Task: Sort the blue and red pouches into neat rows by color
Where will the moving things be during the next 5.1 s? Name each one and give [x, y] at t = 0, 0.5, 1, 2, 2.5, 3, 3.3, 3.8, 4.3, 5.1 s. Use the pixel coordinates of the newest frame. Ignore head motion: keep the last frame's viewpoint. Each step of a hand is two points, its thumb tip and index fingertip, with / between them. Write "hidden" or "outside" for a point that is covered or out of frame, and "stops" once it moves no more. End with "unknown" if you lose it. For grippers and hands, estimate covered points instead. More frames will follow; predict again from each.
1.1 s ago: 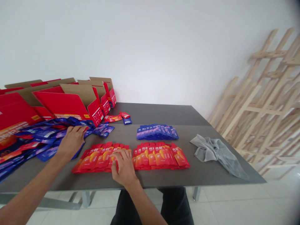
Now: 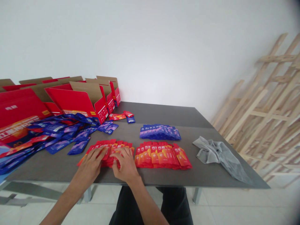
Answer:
small stack of blue pouches: [111, 129] [111, 129] [111, 129] [111, 129] [111, 129] [118, 128] [124, 130] [124, 128] [131, 145] [131, 157]
left hand: [98, 161]/[107, 150] [101, 163]/[108, 150] [101, 164]/[107, 150] [99, 164]/[104, 149] [111, 133]/[112, 128] [116, 134]/[121, 128] [122, 130]/[124, 125] [121, 123]/[119, 124] [131, 136]/[128, 139] [133, 147]/[130, 155]
right hand: [114, 163]/[110, 157] [110, 166]/[107, 154] [108, 165]/[108, 155] [108, 166]/[108, 156] [109, 168]/[106, 158] [108, 168]/[105, 161] [108, 168]/[105, 164] [110, 167]/[105, 164] [130, 146]/[132, 143] [138, 152]/[136, 157]

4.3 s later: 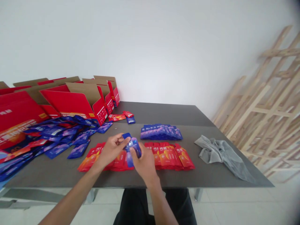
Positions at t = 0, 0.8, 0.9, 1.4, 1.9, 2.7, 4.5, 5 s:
small stack of blue pouches: [132, 150] [133, 162] [130, 162] [139, 172] [151, 167] [152, 166] hidden [132, 131]
left hand: [132, 139]/[129, 141] [134, 150]/[132, 158] [132, 145]/[132, 152] [143, 150]/[139, 161] [151, 162]/[151, 169] [150, 164]/[149, 170] unknown
right hand: [131, 148]/[133, 146] [139, 155]/[137, 160] [138, 159]/[140, 168] [146, 156]/[149, 169] unknown

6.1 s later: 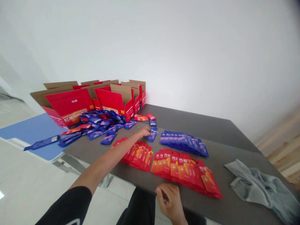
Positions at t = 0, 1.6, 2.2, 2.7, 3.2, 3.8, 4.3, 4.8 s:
small stack of blue pouches: [152, 134] [109, 119] [151, 130] [153, 133] stops
blue pouch: [130, 125] [130, 125] [130, 125] [130, 125] [130, 125] [132, 123] [143, 128] [148, 129]
left hand: [153, 132]/[151, 133] [109, 118]/[109, 117] [152, 129]/[149, 128] [156, 132]/[154, 132] [157, 136]/[152, 136] [137, 128]/[133, 123] [144, 134]/[142, 127] [148, 134]/[145, 129]

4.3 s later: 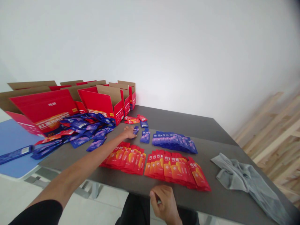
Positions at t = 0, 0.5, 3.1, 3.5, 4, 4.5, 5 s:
blue pouch: [135, 131] [140, 131] [138, 134] [139, 134] [143, 134] stops
left hand: [136, 137]/[133, 130] [140, 136]/[137, 131] [139, 134]/[137, 131] [138, 133]/[138, 133] [147, 135]/[145, 134] [147, 133]/[145, 133] [144, 132]/[142, 131]
right hand: [153, 192]/[153, 200] [153, 191]/[153, 199] [144, 143]/[145, 139] [145, 143]/[145, 138] [146, 143]/[147, 139] [147, 142]/[146, 138] [147, 140]/[145, 137]

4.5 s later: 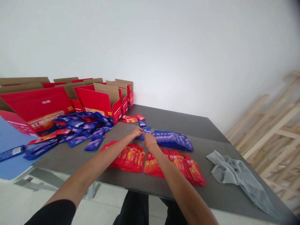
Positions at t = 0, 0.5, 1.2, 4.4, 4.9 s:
blue pouch: [142, 133] [141, 134] [139, 134] [135, 133] [135, 133]
blue pouch: [94, 144] [94, 144] [94, 144] hidden [130, 128]
left hand: [145, 132]/[144, 132] [142, 132]/[140, 131] [138, 134]/[137, 132] unknown
right hand: [146, 141]/[144, 137] [145, 139]/[143, 136] [146, 140]/[144, 137] [149, 142]/[146, 138] [140, 141]/[138, 134]

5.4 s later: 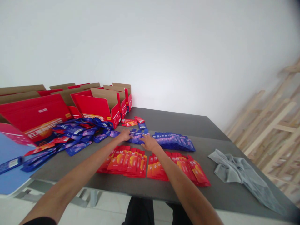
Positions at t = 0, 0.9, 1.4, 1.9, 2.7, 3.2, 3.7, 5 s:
blue pouch: [114, 134] [117, 135] [119, 136] [126, 133] stops
blue pouch: [100, 137] [100, 137] [100, 137] [100, 137] [106, 136] [115, 134] [119, 131] [119, 132]
left hand: [133, 137]/[131, 136] [118, 139]/[121, 136] [122, 141]/[121, 137] [128, 136]/[129, 134] [109, 140]/[108, 135] [114, 138]/[117, 135] [119, 135]/[120, 132] [119, 135]/[120, 134]
right hand: [142, 145]/[139, 139] [142, 145]/[140, 139] [142, 145]/[140, 139] [142, 145]/[140, 139] [142, 145]/[139, 139] [142, 145]/[139, 139] [141, 145]/[140, 140] [122, 140]/[123, 134]

